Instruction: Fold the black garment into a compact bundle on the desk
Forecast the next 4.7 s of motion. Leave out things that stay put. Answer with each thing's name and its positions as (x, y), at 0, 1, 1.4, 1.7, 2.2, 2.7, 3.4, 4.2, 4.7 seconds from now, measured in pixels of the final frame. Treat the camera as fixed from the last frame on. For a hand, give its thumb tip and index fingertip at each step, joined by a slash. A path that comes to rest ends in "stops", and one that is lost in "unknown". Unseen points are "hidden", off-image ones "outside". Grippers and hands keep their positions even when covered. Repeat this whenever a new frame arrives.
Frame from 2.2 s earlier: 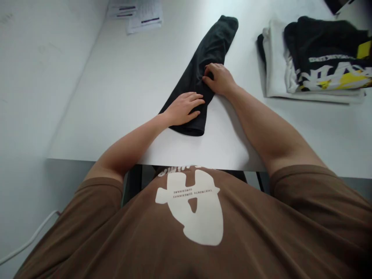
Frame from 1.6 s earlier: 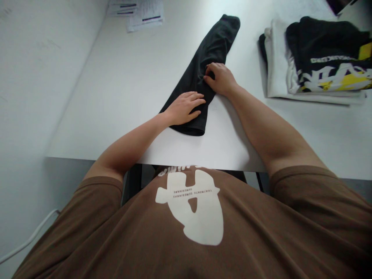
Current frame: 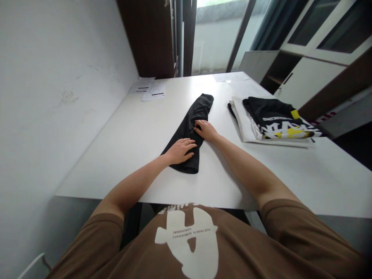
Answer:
right hand: (194, 129)/(194, 128) (194, 129)/(194, 128) (195, 129)/(194, 127) (194, 129)/(194, 127) (194, 128)/(194, 127) (194, 128)/(194, 127) (194, 129)/(192, 126) (194, 127)/(193, 124) (199, 124)/(199, 120)

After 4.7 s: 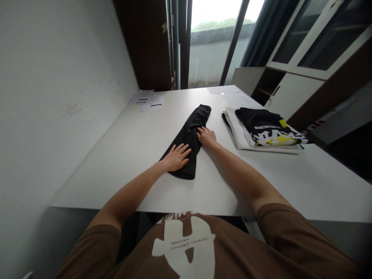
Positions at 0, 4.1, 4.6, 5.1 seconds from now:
black garment: (188, 140) (184, 145) (184, 145) (180, 144)
left hand: (187, 160)/(192, 151) (179, 145)/(180, 145) (183, 151)/(181, 142) (177, 136)/(178, 140)
right hand: (196, 133)/(195, 129) (183, 141)/(185, 144) (185, 148)/(185, 146) (182, 149)/(181, 146)

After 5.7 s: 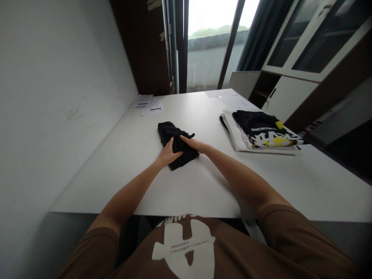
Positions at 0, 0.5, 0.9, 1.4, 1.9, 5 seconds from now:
black garment: (178, 146) (176, 147) (177, 150) (176, 153) (175, 150) (178, 150)
right hand: (178, 136)/(178, 144) (178, 148)/(181, 150) (177, 141)/(180, 147) (180, 161)/(186, 159) (177, 139)/(176, 141) (175, 137)/(176, 138)

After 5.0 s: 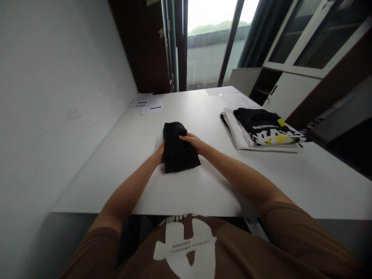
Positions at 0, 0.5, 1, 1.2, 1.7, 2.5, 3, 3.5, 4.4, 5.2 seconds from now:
black garment: (178, 149) (186, 153) (183, 155) (183, 155) (182, 155) (181, 153) stops
left hand: (172, 136)/(177, 141) (183, 143)/(188, 146) (168, 134)/(180, 140) (173, 139)/(174, 138) (170, 143)/(164, 132) (173, 147)/(173, 140) (173, 147)/(173, 141) (175, 148)/(176, 141) stops
right hand: (175, 135)/(176, 137) (186, 135)/(186, 135) (180, 139)/(180, 139) (179, 141)/(179, 140) (181, 141)/(178, 132) (181, 142)/(178, 136) (176, 147)/(174, 140) stops

